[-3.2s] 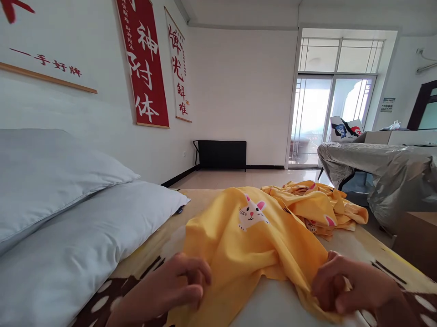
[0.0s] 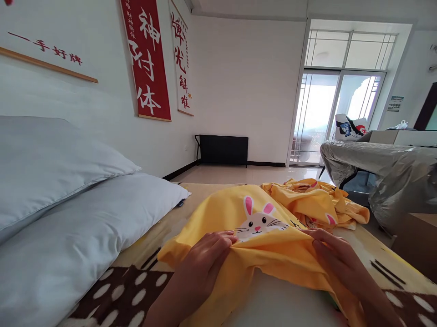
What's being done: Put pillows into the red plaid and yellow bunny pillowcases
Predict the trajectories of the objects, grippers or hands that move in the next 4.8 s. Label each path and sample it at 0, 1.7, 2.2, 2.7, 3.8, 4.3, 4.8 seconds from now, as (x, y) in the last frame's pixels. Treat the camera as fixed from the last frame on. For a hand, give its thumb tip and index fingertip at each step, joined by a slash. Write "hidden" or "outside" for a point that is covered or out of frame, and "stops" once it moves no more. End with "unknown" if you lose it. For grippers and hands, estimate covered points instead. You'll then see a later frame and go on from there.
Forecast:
yellow bunny pillowcase: (254, 236) (254, 236) (255, 233) (251, 219) (250, 217) (250, 217) (253, 214)
left hand: (225, 252)/(237, 249) (224, 306)/(250, 282) (190, 263)/(202, 255) (168, 230)/(170, 227) (194, 218)/(190, 220) (189, 236)/(186, 237) (183, 220)/(177, 221)
right hand: (313, 241)/(302, 240) (314, 319)/(293, 299) (332, 258)/(324, 258) (340, 226)/(342, 227) (315, 220)/(318, 226) (329, 221)/(329, 225) (337, 216)/(335, 212)

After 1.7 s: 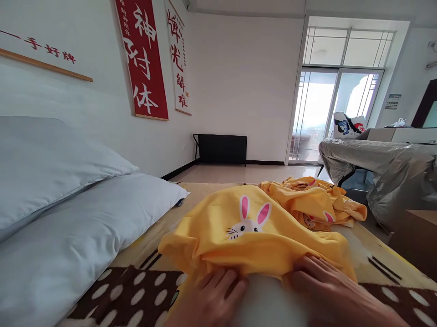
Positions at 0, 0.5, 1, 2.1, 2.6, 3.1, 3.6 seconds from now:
yellow bunny pillowcase: (251, 234) (252, 231) (248, 218) (247, 216) (247, 216) (250, 213) (249, 205)
left hand: (221, 304)/(247, 280) (186, 262)/(198, 255) (163, 230)/(165, 227) (191, 217)/(187, 219) (186, 235)/(183, 237) (180, 220)/(174, 220) (180, 215)/(174, 206)
right hand: (310, 315)/(289, 296) (329, 255)/(321, 255) (336, 223)/(338, 224) (312, 218)/(315, 223) (326, 219)/(327, 223) (334, 214)/(332, 210) (310, 219)/(318, 199)

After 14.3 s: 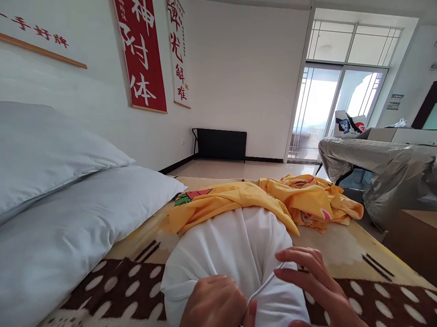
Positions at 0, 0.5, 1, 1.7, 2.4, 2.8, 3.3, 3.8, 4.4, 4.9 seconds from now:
yellow bunny pillowcase: (232, 198) (232, 198) (232, 198) (232, 198) (232, 198) (232, 198) (232, 198) (232, 198) (230, 219) (235, 217)
white pillow: (234, 253) (235, 251) (234, 255) (234, 256) (231, 278) (219, 264) (223, 250) (271, 289) (215, 322) outside
right hand: outside/(274, 287) outside/(252, 308) outside/(232, 292) (249, 318)/(240, 322) (246, 266)/(248, 279) (225, 217)/(233, 228) (225, 297)/(222, 316) outside (221, 252)/(228, 264) (217, 265)/(236, 281)

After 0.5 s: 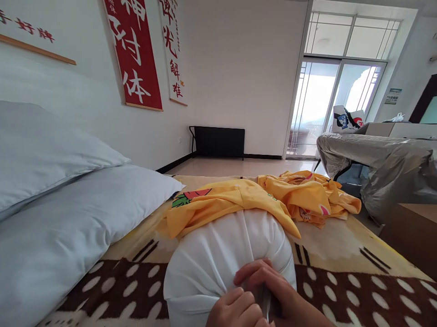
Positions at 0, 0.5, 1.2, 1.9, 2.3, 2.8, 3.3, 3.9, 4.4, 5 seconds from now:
yellow bunny pillowcase: (231, 197) (231, 197) (231, 197) (231, 197) (231, 197) (231, 197) (231, 197) (227, 217) (232, 215) (233, 215)
white pillow: (231, 250) (231, 253) (230, 254) (227, 277) (216, 263) (217, 250) (266, 288) (209, 324) outside (217, 325)
right hand: (251, 326)/(248, 306) outside/(227, 292) (245, 316)/(237, 321) (242, 264)/(244, 277) (221, 215)/(229, 227) (218, 300)/(215, 318) outside (216, 252)/(224, 263) (211, 265)/(231, 281) (216, 269)/(232, 283)

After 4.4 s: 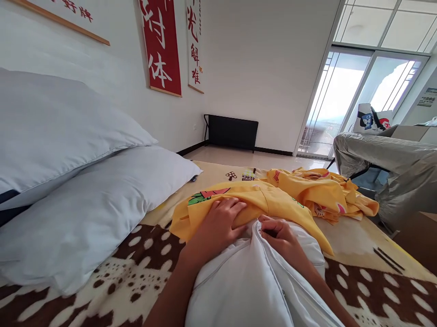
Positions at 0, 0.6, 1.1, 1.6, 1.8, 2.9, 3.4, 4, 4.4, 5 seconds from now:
yellow bunny pillowcase: (249, 200) (250, 200) (250, 198) (250, 199) (249, 199) (246, 205) (246, 206) (245, 202) (231, 192) (242, 198)
white pillow: (256, 277) (259, 276) (259, 278) (258, 280) (258, 280) (291, 280) (293, 285) (284, 267) (276, 252) (262, 274)
left hand: (245, 223)/(247, 206) (246, 215)/(246, 214) (241, 215)/(246, 212) (234, 211)/(242, 208) (233, 212)/(241, 207) (280, 256)/(277, 242) (274, 263)/(280, 244) (258, 245)/(265, 228) (234, 214)/(233, 202) (257, 227)/(258, 226)
right hand: (253, 231)/(267, 247) (255, 235)/(267, 249) (256, 235)/(264, 253) (253, 240)/(267, 257) (252, 242)/(270, 258) (269, 228)/(270, 232) (293, 228)/(290, 236) unknown

